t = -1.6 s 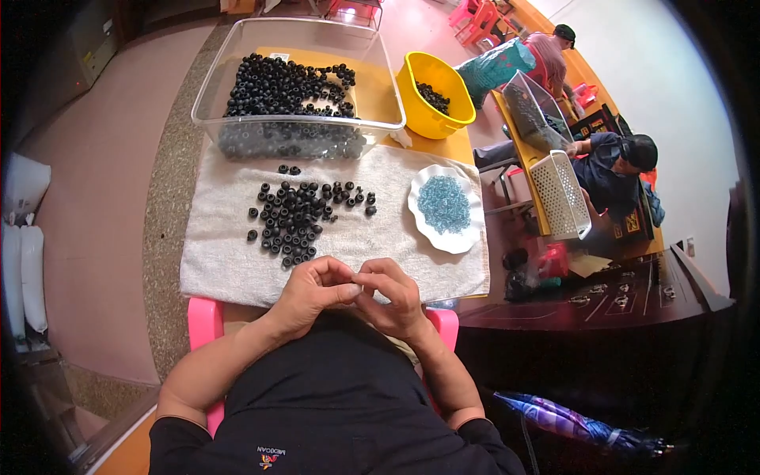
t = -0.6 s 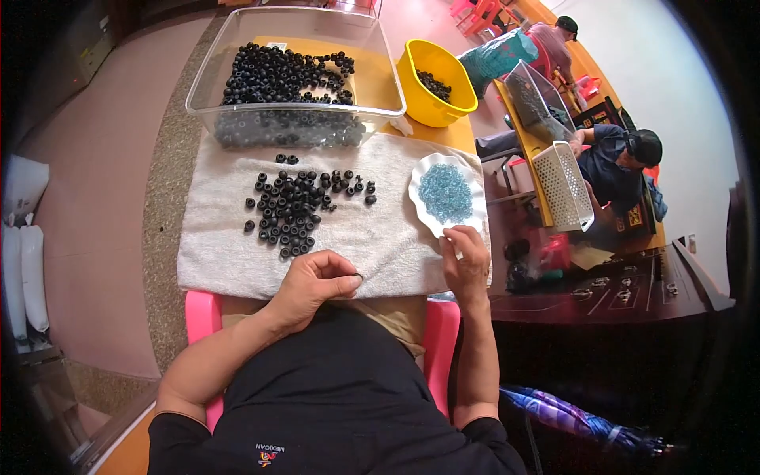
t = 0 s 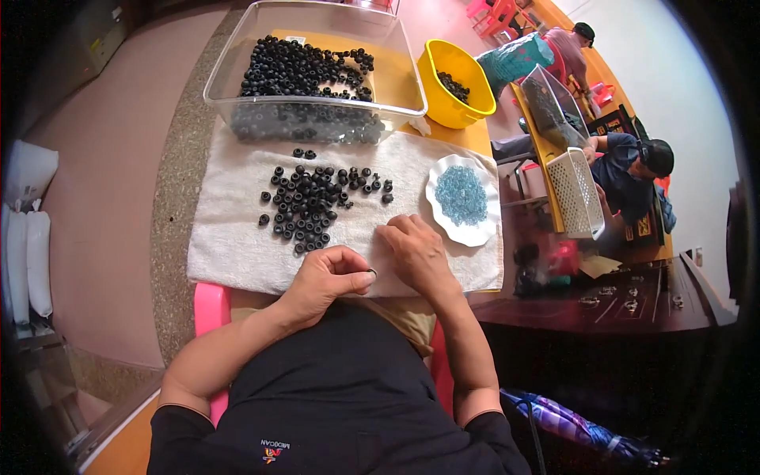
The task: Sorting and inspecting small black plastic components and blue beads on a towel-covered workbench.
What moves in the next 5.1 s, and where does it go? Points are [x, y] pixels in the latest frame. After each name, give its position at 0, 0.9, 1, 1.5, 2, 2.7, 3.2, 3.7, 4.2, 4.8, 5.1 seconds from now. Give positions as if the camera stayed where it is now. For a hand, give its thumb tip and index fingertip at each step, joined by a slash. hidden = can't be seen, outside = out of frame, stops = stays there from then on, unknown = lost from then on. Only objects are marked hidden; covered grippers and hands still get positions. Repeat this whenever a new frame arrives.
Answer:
black plastic cap: [372, 273] [375, 275] [376, 279] [374, 279] [377, 294] [370, 275] [373, 275] [372, 274] stops
small black plastic part: [375, 177] [375, 177] [375, 177] [375, 177] [375, 177] [375, 177] [373, 175] [374, 171] [375, 254] [372, 264] [372, 267]
left hand: [368, 277]/[366, 271] [369, 279]/[368, 269] [369, 283]/[369, 273] [368, 280]/[368, 272] [373, 298]/[373, 286] [365, 272]/[359, 267] [368, 276]/[362, 269] [366, 275]/[361, 268] [367, 273]/[367, 257] [369, 277]/[373, 261] [370, 278]/[375, 263]
right hand: [396, 243]/[386, 228] [383, 281]/[381, 275] [382, 283]/[380, 276] [379, 287]/[376, 277] [382, 296]/[383, 294] [396, 236]/[394, 226] [386, 175]/[380, 172] [385, 177]/[379, 173] [382, 260]/[378, 253] [381, 266]/[372, 257] [379, 268]/[373, 261]

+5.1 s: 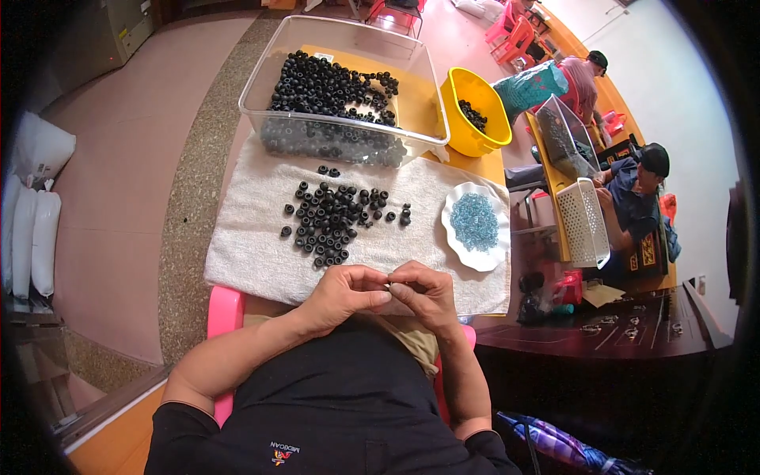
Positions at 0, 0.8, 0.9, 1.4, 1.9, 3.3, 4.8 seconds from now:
black plastic cap: [387, 286] [391, 294] [392, 294] [392, 300] [391, 302] [388, 298] hidden
small black plastic part: [388, 285] [394, 292] [395, 294] [395, 300] [393, 301] [389, 295] hidden
left hand: [385, 296]/[390, 282] [388, 298]/[388, 285] [388, 298]/[387, 287] [389, 304]/[386, 292] [390, 309]/[386, 294] [387, 302]/[378, 294] [387, 291]/[385, 287]
right hand: [394, 287]/[389, 280] [401, 296]/[398, 295] [402, 297]/[399, 295] [404, 302]/[399, 298] [399, 302]/[395, 300] [386, 306]/[394, 284] [417, 219]/[420, 206]

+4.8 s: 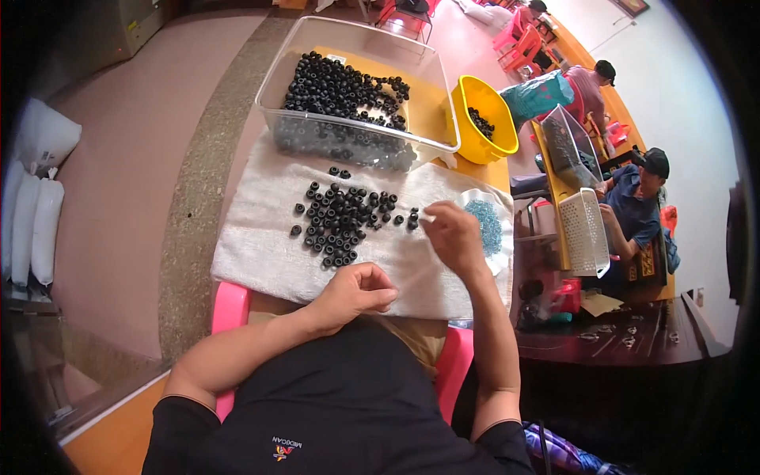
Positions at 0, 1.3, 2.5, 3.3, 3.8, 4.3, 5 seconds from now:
black plastic cap: [398, 220] [395, 255] [390, 283] [383, 279] [386, 282] stops
small black plastic plug: hidden hidden hidden [402, 279] [410, 252] stops
left hand: [394, 293]/[391, 290] [382, 272]/[387, 272] [385, 278]/[381, 276] [380, 273]/[379, 268] [385, 280]/[384, 277] stops
right hand: [425, 224]/[428, 212] [398, 262]/[401, 254] [390, 290]/[396, 278] [405, 286]/[408, 282] [428, 264]/[431, 257] [485, 266]/[483, 258] [474, 259]/[472, 251]

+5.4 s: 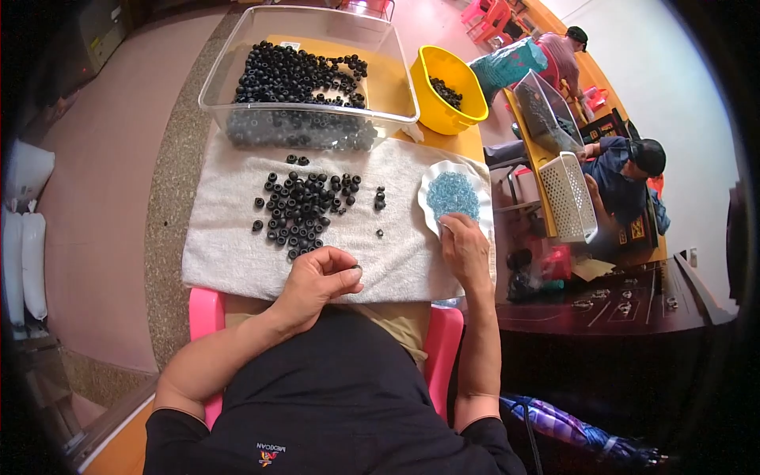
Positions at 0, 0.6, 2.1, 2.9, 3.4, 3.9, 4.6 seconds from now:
tiny translucent blue bead: hidden hidden [439, 233] [440, 239] [369, 275] hidden hidden
right hand: [448, 229]/[445, 222] [448, 227]/[444, 218] [439, 243]/[441, 233] [440, 244]/[441, 239] [373, 280]/[369, 278] [369, 281]/[367, 274] [387, 237]/[382, 228]

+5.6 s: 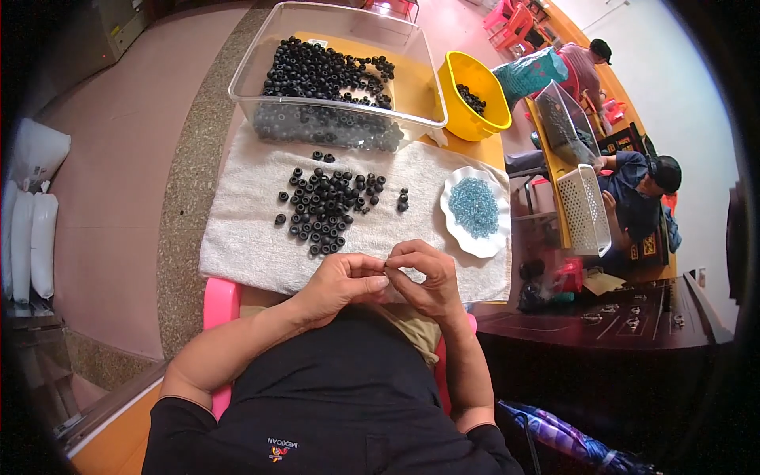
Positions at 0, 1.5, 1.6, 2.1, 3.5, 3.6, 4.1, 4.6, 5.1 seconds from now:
black plastic cap: [385, 275] [386, 269] [387, 269] [388, 267] [405, 250] hidden hidden hidden hidden
right hand: [391, 271]/[393, 263] [390, 275]/[392, 265] [390, 275]/[393, 265] [389, 275]/[398, 261] [408, 257]/[409, 249] [438, 225]/[438, 223] [429, 190]/[432, 182] [375, 221]/[373, 208] [378, 215]/[377, 200]

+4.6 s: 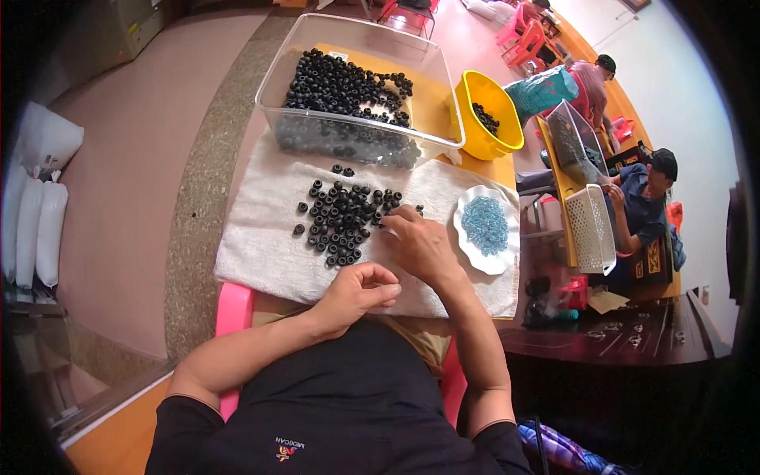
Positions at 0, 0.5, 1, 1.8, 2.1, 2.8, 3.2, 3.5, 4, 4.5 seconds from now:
small black plastic plug: [381, 224] [384, 223] [404, 234] stops
black plastic cap: hidden hidden hidden [398, 265] [398, 285] stops
left hand: [395, 289]/[395, 285] [395, 288]/[395, 284] [395, 287]/[395, 283] [387, 268]/[393, 269] [391, 277]/[395, 278] [391, 283]/[393, 281] [392, 281]/[391, 284] [394, 279]/[391, 280] [390, 283]/[390, 279] [390, 285]/[389, 281]
right hand: [390, 235]/[388, 223] [393, 229]/[392, 215] [404, 242]/[410, 236] [400, 272]/[401, 258] [392, 292]/[400, 275] [390, 296]/[399, 286] [390, 299]/[398, 278] [391, 297]/[403, 277] [463, 266]/[473, 253] [458, 258]/[470, 242]

